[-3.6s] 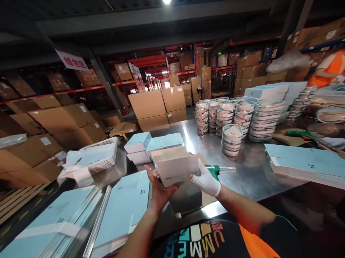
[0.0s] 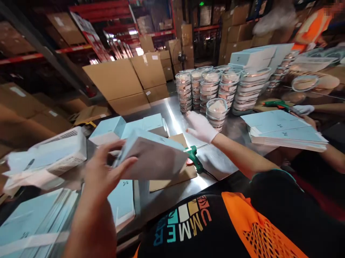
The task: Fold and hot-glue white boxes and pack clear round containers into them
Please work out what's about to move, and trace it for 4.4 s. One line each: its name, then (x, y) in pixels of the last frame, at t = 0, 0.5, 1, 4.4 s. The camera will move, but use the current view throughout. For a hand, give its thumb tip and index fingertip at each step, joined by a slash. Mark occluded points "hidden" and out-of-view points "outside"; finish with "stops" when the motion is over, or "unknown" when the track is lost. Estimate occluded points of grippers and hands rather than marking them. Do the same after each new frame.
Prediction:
white and light-blue box: (151, 158) (143, 147) (160, 150) (166, 171)
clear round containers: (217, 108) (210, 104) (203, 100) hidden
left hand: (137, 155)/(122, 140) (143, 169)/(125, 164) (157, 170)/(139, 159) (153, 172)/(154, 163)

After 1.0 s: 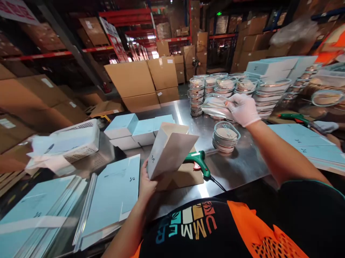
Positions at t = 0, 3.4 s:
white and light-blue box: (168, 152) (174, 174)
left hand: (163, 172)/(147, 158) (162, 174)/(163, 164)
right hand: (226, 103)/(227, 105) (178, 156)/(177, 148)

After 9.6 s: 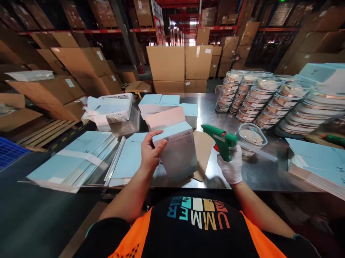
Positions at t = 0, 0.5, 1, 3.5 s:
white and light-blue box: (177, 149) (186, 150) (185, 156) (192, 156)
green hot glue gun: (221, 138) (202, 145) hidden hidden
clear round containers: (251, 136) (251, 136) (251, 136) (230, 156)
left hand: (167, 139)/(161, 133) (189, 148)/(181, 139) (174, 140)/(172, 136) (190, 168)/(182, 152)
right hand: (217, 153)/(223, 139) (202, 153)/(203, 156) unknown

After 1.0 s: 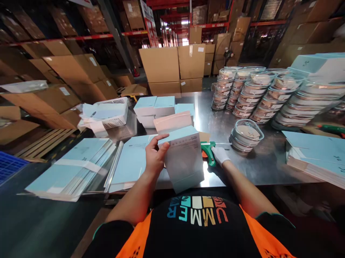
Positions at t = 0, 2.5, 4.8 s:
white and light-blue box: (182, 156) (190, 155) (182, 153)
clear round containers: (247, 132) (227, 153) hidden
left hand: (169, 141)/(168, 136) (189, 168)/(180, 152) (183, 154)/(176, 145)

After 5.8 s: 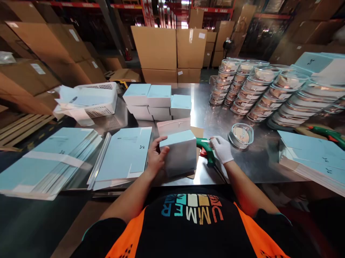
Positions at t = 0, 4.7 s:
white and light-blue box: (178, 150) (186, 101)
tall stack of clear round containers: (251, 89) (237, 99)
right hand: (206, 134)/(204, 136) (247, 87)/(246, 86)

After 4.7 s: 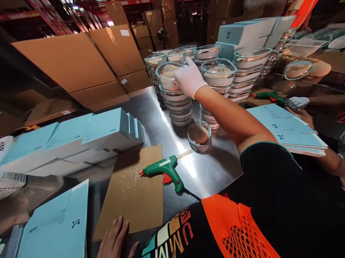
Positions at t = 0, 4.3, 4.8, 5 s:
white and light-blue box: (55, 224) (106, 238) (107, 238) (96, 237)
green hot glue gun: (164, 169) (159, 173) (152, 220) (152, 220)
tall stack of clear round containers: (177, 95) (170, 117) stops
right hand: (176, 80)/(176, 79) (144, 166)/(160, 171) (108, 249)/(116, 189) (114, 241)/(107, 230)

